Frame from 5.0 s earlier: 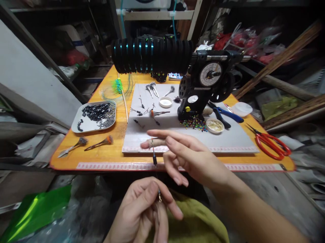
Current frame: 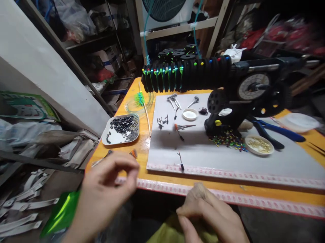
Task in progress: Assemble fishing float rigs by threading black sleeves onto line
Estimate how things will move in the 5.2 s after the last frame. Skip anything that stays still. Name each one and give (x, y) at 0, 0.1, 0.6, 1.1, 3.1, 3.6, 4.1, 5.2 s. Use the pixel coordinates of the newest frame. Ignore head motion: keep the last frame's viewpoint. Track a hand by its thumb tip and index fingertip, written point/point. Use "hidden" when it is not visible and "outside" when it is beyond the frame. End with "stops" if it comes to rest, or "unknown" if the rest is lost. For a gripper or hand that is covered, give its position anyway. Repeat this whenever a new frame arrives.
fishing line rig with black sleeve: (182, 166) (178, 171) (178, 178) (179, 180) hidden hidden (175, 166) (179, 168)
tiny brass swivel: hidden hidden hidden hidden hidden hidden (224, 217) (205, 236)
left hand: (138, 165)/(136, 167) (171, 204)/(165, 208) (177, 217)/(167, 207) (176, 219)/(167, 205) unknown
right hand: (187, 214)/(185, 224) (187, 220)/(192, 236) (187, 233)/outside (187, 235)/outside (258, 141)/(253, 143) (269, 141)/(265, 142) (232, 221)/(242, 226) (220, 237)/outside

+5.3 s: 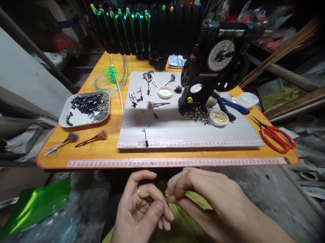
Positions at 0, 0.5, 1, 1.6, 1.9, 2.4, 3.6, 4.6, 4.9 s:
fishing line rig with black sleeve: (147, 143) (147, 139) (147, 144) (149, 155) (152, 155) (151, 152) (158, 156) (146, 150) (141, 148)
tiny brass swivel: (167, 196) (165, 199) (167, 197) (169, 194) (166, 196) hidden hidden (174, 168) (173, 169)
left hand: (163, 196)/(154, 178) (161, 201)/(152, 189) (164, 201)/(170, 206) (164, 193)/(155, 182) (166, 199)/(155, 183) (163, 196)/(178, 199) (173, 179)/(186, 172) (160, 165)/(162, 170) (155, 165)/(159, 168)
right hand: (179, 194)/(177, 206) (172, 198)/(165, 201) (178, 212)/(179, 224) (171, 194)/(173, 189) (170, 194)/(171, 189) (168, 183)/(165, 178) (190, 176)/(191, 176) (181, 172)/(187, 177) (186, 167)/(188, 176)

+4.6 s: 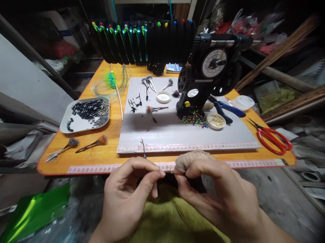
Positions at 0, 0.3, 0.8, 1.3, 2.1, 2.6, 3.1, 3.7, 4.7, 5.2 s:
fishing line rig with black sleeve: (145, 155) (141, 153) (147, 157) (146, 151) (146, 148) (146, 149) (142, 150) (145, 151) (142, 156) (140, 154)
tiny brass swivel: (172, 172) (171, 173) (170, 175) (166, 172) (159, 167) (158, 166) (161, 163) hidden hidden (156, 170)
left hand: (159, 170)/(161, 174) (155, 170)/(158, 173) (162, 175)/(168, 179) (157, 167)/(157, 173) (155, 164)/(157, 170) (158, 166)/(158, 173) (152, 168)/(160, 165) (150, 167)/(155, 172) (148, 169)/(145, 177) (150, 174)/(155, 174)
right hand: (180, 176)/(185, 181) (185, 171)/(186, 180) (174, 187)/(178, 192) (176, 173)/(171, 168) (166, 169)/(160, 169) (166, 177)/(160, 186) (165, 165)/(164, 171) (161, 165)/(157, 169) (162, 167)/(160, 171) (162, 173)/(159, 175)

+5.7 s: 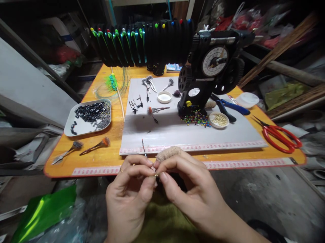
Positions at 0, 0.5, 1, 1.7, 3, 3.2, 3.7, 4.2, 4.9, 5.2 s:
fishing line rig with black sleeve: (146, 156) (149, 156) (154, 159) (149, 142) (161, 136) (162, 135) (164, 136) stops
tiny brass swivel: (156, 175) (159, 176) (162, 178) hidden hidden hidden hidden hidden hidden hidden
left hand: (155, 174)/(154, 176) (158, 176)/(159, 178) (160, 177)/(158, 178) (162, 161)/(164, 162) (161, 147)/(165, 149) stops
right hand: (162, 175)/(156, 180) (163, 176)/(165, 180) (170, 178)/(158, 175) (177, 163)/(175, 167) (183, 146)/(180, 149) (184, 147)/(181, 150) (190, 147)/(185, 149) stops

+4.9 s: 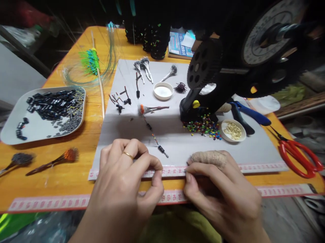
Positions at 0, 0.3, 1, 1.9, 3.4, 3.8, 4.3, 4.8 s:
red-handled scissors: (296, 154) (296, 154) (296, 154) (296, 154) (307, 181) outside outside (301, 150)
fishing line rig with black sleeve: (161, 149) (161, 149) (166, 153) (179, 187) (160, 196) (155, 199) (158, 198) (154, 199)
left hand: (149, 169)/(156, 172) (150, 167)/(157, 170) (152, 179)/(161, 185) (200, 204)/(211, 222) (193, 211)/(195, 215) (179, 212)/(187, 219) (187, 217)/(193, 224) (167, 225)/(183, 219)
right hand: (193, 170)/(188, 175) (194, 169)/(188, 174) (201, 177)/(197, 183) outside (310, 192)/(314, 160) outside outside (310, 154)/(304, 144)

